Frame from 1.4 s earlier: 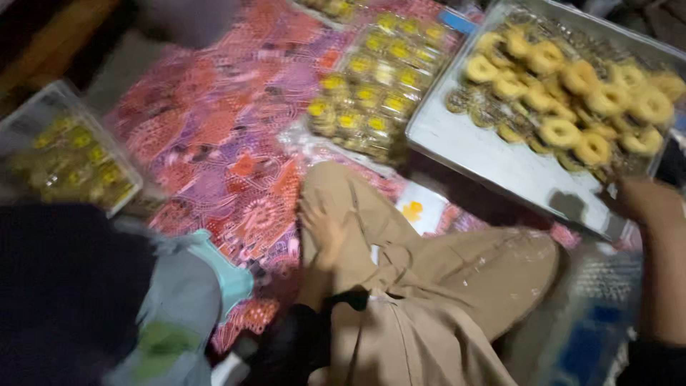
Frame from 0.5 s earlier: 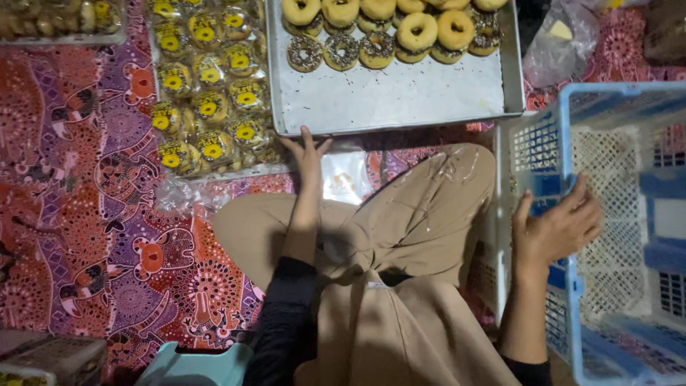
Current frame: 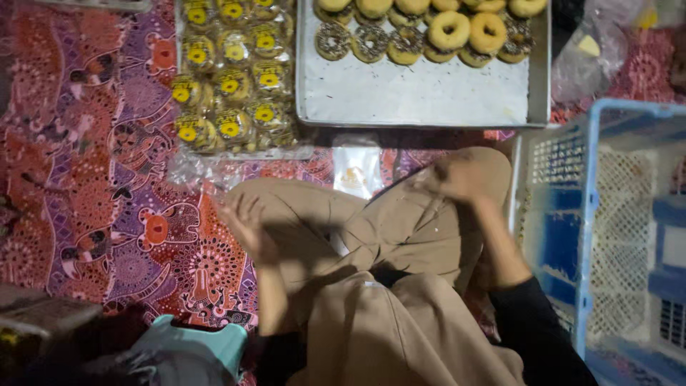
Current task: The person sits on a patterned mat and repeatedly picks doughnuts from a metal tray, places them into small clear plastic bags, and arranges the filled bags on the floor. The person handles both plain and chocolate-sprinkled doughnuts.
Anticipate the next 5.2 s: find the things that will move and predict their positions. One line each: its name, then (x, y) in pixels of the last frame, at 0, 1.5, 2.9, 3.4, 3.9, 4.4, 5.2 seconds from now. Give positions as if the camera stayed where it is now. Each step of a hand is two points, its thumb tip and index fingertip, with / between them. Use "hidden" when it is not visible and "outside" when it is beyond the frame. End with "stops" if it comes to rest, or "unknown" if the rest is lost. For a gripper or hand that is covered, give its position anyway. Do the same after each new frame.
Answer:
chocolate-sprinkled doughnut: (448, 30) (448, 30) (427, 38) (343, 171) (310, 216) (334, 222) (325, 230)
clear bag with yellow logo: (356, 172) (343, 169) (251, 152) (284, 144) (310, 172) (339, 186) (337, 210)
left hand: (228, 209)/(216, 198) (351, 179)/(326, 168) (222, 152)/(231, 143) (260, 141)/(266, 126) (292, 160)/(307, 132) (298, 191)/(272, 179) (337, 244)/(336, 233)
right hand: (424, 186)/(439, 161) (352, 170)/(353, 166) (432, 57)/(422, 33) (356, 188)/(393, 115) (332, 200)/(335, 157) (347, 198)/(351, 159) (374, 190)/(366, 199)

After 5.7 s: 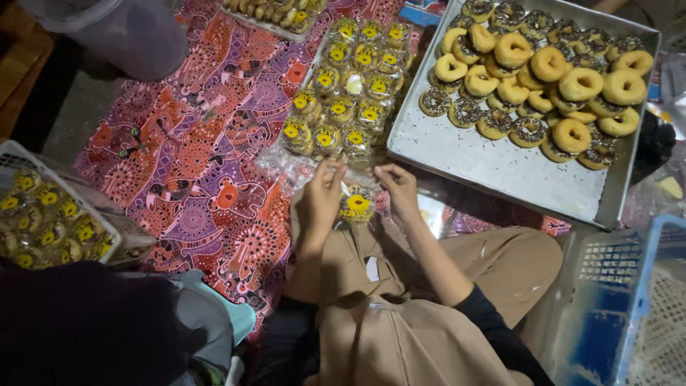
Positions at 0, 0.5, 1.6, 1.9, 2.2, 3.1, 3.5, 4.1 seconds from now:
chocolate-sprinkled doughnut: (357, 206) (362, 214) (461, 206) stops
chocolate-sprinkled doughnut: (571, 135) (571, 135) (571, 135) (565, 115) (458, 175) (371, 195) (406, 193) (427, 194)
clear bag with yellow logo: (357, 199) (362, 214) (461, 206) stops
clear bag with yellow logo: (427, 214) (417, 216) (391, 186) (377, 189) (377, 169) (373, 190) (403, 191) (422, 193)
left hand: (342, 171)/(340, 169) (349, 214)/(346, 215) (379, 172)/(387, 174) (359, 177)/(368, 176) (352, 160)/(374, 153) (374, 194)/(381, 150) (383, 192)/(381, 168) (415, 209)/(411, 204)
right hand: (375, 173)/(371, 171) (406, 214)/(413, 211) (480, 169)/(478, 165) (543, 123)/(573, 115) (449, 196)/(474, 168) (395, 211)/(399, 185) (421, 207)/(422, 199) (426, 218)/(425, 205)

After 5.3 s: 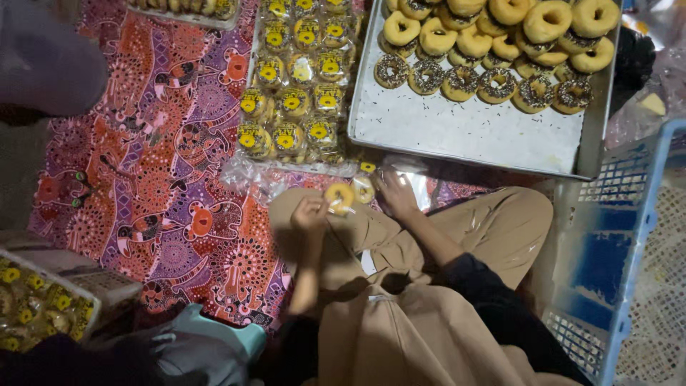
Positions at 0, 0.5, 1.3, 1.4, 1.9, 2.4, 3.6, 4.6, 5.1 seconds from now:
chocolate-sprinkled doughnut: (362, 189) hidden hidden hidden hidden hidden hidden hidden (373, 212)
chocolate-sprinkled doughnut: (340, 197) hidden hidden hidden (366, 193) (366, 193) (366, 193) (366, 193) (373, 208)
chocolate-sprinkled doughnut: (391, 72) (391, 72) (391, 72) (391, 72) (381, 68) (351, 192) hidden (328, 258) (368, 211)
clear bag with yellow logo: (362, 189) hidden hidden hidden hidden hidden hidden hidden (373, 212)
clear bag with yellow logo: (340, 197) hidden hidden hidden (366, 193) (366, 193) (366, 193) (366, 193) (373, 208)
clear bag with yellow logo: (407, 182) (385, 188) (413, 144) (344, 163) (286, 153) (333, 170) (415, 242) (331, 248) (369, 208)
left hand: (324, 202)/(320, 202) (373, 178)/(381, 172) (380, 198)/(358, 167) (311, 167)/(325, 135) (272, 158)/(289, 142) (312, 172)/(320, 142) (421, 255)/(410, 248) (318, 256)/(315, 260) (372, 207)/(358, 202)
right hand: (380, 190)/(379, 173) (398, 192)/(401, 178) (372, 204)/(384, 158) (353, 212)/(345, 166) (380, 94)/(394, 53) (361, 204)/(379, 148) (431, 248)/(428, 233) (353, 250)/(354, 258) (368, 210)/(380, 205)

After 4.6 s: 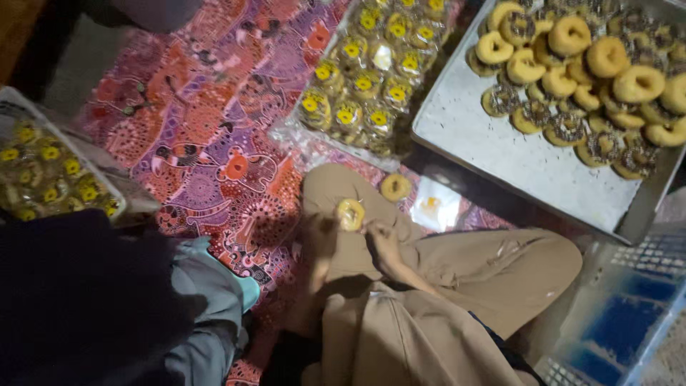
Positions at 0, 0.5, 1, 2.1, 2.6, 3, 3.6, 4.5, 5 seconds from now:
chocolate-sprinkled doughnut: hidden (396, 202) (389, 209) outside outside (648, 234) (661, 253) hidden hidden
chocolate-sprinkled doughnut: (396, 188) (396, 201) (391, 203) outside outside (645, 230) (659, 247) hidden hidden
chocolate-sprinkled doughnut: (349, 213) (395, 194) (396, 191) outside outside outside outside hidden hidden
clear bag with yellow logo: hidden (396, 202) (389, 209) outside outside (648, 234) (661, 253) hidden hidden
clear bag with yellow logo: (396, 188) (396, 201) (391, 203) outside outside (645, 230) (659, 247) hidden hidden
clear bag with yellow logo: (349, 213) (394, 196) (394, 194) outside outside (678, 238) outside hidden hidden
clear bag with yellow logo: (433, 206) (433, 206) (433, 206) (433, 206) (433, 206) (433, 206) (433, 206) (452, 206) (434, 192)
left hand: (337, 214)/(332, 217) (398, 196)/(386, 188) (397, 202)/(379, 171) (459, 201)/(475, 168) (598, 321)/(639, 310) (664, 367)/(679, 372) (657, 379)/(685, 383) (423, 238)/(424, 225) (426, 200)/(417, 180)
right hand: (368, 225)/(365, 232) (393, 197)/(406, 197) (393, 203)/(400, 191) outside outside (660, 236)/outside (679, 266)/outside (462, 225)/(454, 210) (449, 201)/(449, 200)

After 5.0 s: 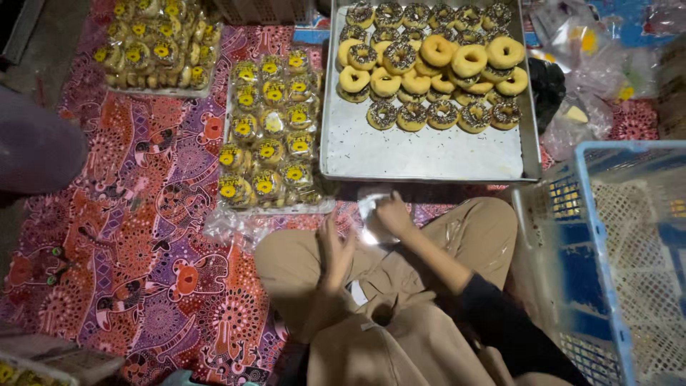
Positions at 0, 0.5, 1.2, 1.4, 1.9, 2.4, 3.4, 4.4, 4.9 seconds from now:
chocolate-sprinkled doughnut: (382, 114) (382, 114) (357, 210) (347, 208) (312, 203) (396, 261) (318, 215) (349, 218) (349, 218)
clear bag with yellow logo: (373, 212) (352, 203) (305, 201) (322, 201) (309, 201) (395, 251) (318, 212) (349, 218) (349, 218)
clear bag with yellow logo: hidden hidden hidden hidden hidden hidden (391, 217) (389, 215) (297, 196)
left hand: (356, 227)/(340, 213) (328, 203)/(328, 191) (281, 201)/(295, 179) (299, 203)/(310, 184) (324, 205)/(323, 173) (371, 225)/(363, 219) (299, 211)/(298, 208) (396, 220)/(398, 215) (275, 188)/(282, 185)
right hand: (383, 216)/(383, 214) (367, 251)/(360, 226) (360, 232)/(381, 160) (349, 230)/(371, 164) (364, 213)/(374, 179) (407, 208)/(401, 174) (329, 206)/(328, 205) (401, 227)/(392, 217) (399, 124)/(414, 104)

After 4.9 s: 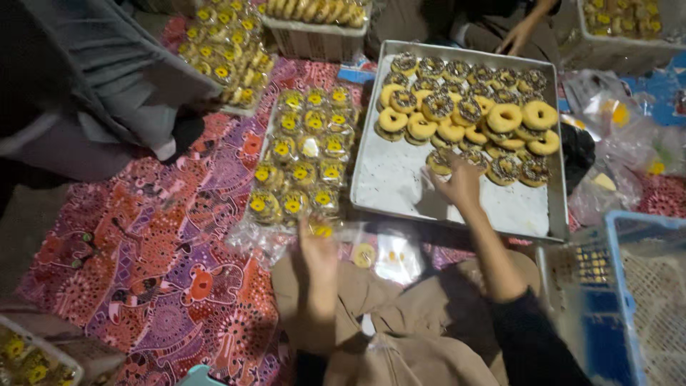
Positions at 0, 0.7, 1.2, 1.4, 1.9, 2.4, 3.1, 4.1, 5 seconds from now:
chocolate-sprinkled doughnut: (441, 162) (413, 210) (398, 237) (383, 243) (406, 258) (428, 275) (351, 268) (369, 260) (366, 253)
clear bag with yellow logo: (323, 229) (333, 206) (378, 227) (375, 232) (399, 256) (421, 272) (350, 262) (369, 261) (366, 253)
clear bag with yellow logo: hidden hidden hidden hidden hidden hidden (417, 261) (392, 259) (324, 223)
left hand: (302, 219)/(309, 217) (311, 205)/(319, 194) (364, 223)/(355, 195) (371, 221)/(358, 189) (366, 248)/(362, 229) (411, 277)/(405, 274) (331, 245)/(328, 245) (369, 268)/(362, 253) (306, 216)/(316, 213)
right hand: (427, 172)/(443, 155) (411, 226)/(430, 176) (395, 250)/(424, 202) (403, 245)/(407, 212) (405, 264)/(401, 230) (418, 286)/(417, 270) (366, 242)/(363, 240) (403, 258)/(403, 254) (457, 171)/(485, 154)

